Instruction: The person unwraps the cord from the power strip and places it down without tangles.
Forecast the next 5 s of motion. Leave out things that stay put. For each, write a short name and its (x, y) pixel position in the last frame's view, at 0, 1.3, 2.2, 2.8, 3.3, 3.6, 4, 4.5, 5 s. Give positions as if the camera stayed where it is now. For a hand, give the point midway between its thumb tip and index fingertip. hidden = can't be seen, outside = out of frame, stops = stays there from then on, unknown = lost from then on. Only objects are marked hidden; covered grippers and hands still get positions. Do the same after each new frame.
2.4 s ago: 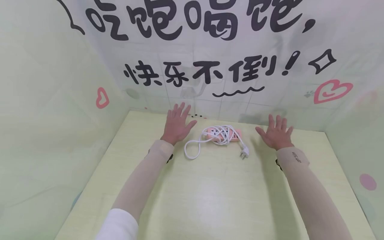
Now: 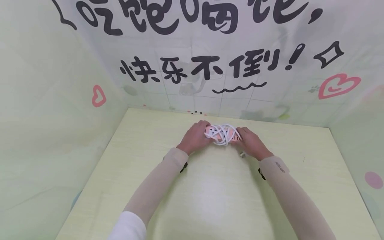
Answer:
pink power strip with white cord: (224, 134) (223, 131) (222, 133) (221, 131) (218, 129) stops
left hand: (207, 132) (202, 125) (202, 128) (200, 126) (197, 125) stops
right hand: (227, 136) (240, 143) (247, 113) (290, 106) (291, 127) (289, 142) (292, 147) (287, 143) (238, 138)

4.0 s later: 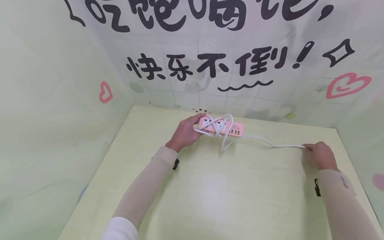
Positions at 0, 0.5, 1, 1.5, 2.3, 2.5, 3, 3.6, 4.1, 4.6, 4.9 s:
pink power strip with white cord: (221, 126) (221, 125) (221, 125) (223, 125) (220, 125) (220, 125) (222, 128) (220, 123) (220, 124) (218, 119) (219, 120)
right hand: (298, 147) (293, 143) (243, 137) (216, 145) (223, 145) (233, 137) (250, 118) (247, 142) (240, 150) (243, 155) (236, 166)

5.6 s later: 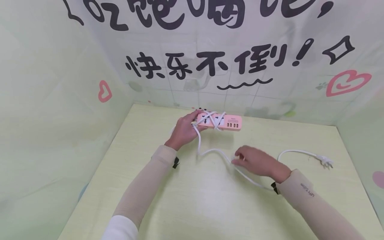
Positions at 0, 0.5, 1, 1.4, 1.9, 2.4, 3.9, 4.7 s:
pink power strip with white cord: (220, 121) (225, 129) (230, 128) (236, 124) (240, 126) (246, 129) (247, 127) (244, 129)
left hand: (200, 119) (208, 126) (210, 125) (198, 120) (202, 126) (187, 120) unknown
right hand: (228, 157) (229, 133) (233, 132) (239, 129) (243, 131) (248, 133) (249, 131) (245, 134)

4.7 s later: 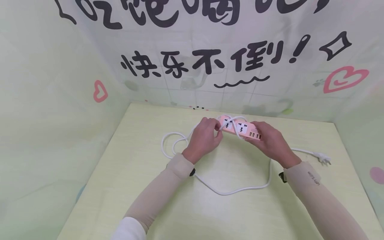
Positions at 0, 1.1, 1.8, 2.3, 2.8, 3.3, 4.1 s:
pink power strip with white cord: (241, 128) (237, 141) (248, 121) (243, 137) (257, 135) (270, 130) (264, 129)
left hand: (214, 129) (205, 116) (217, 149) (196, 116) (170, 113) (159, 121) (154, 131)
right hand: (242, 132) (240, 143) (251, 127) (246, 139) (259, 138) (270, 133) (266, 132)

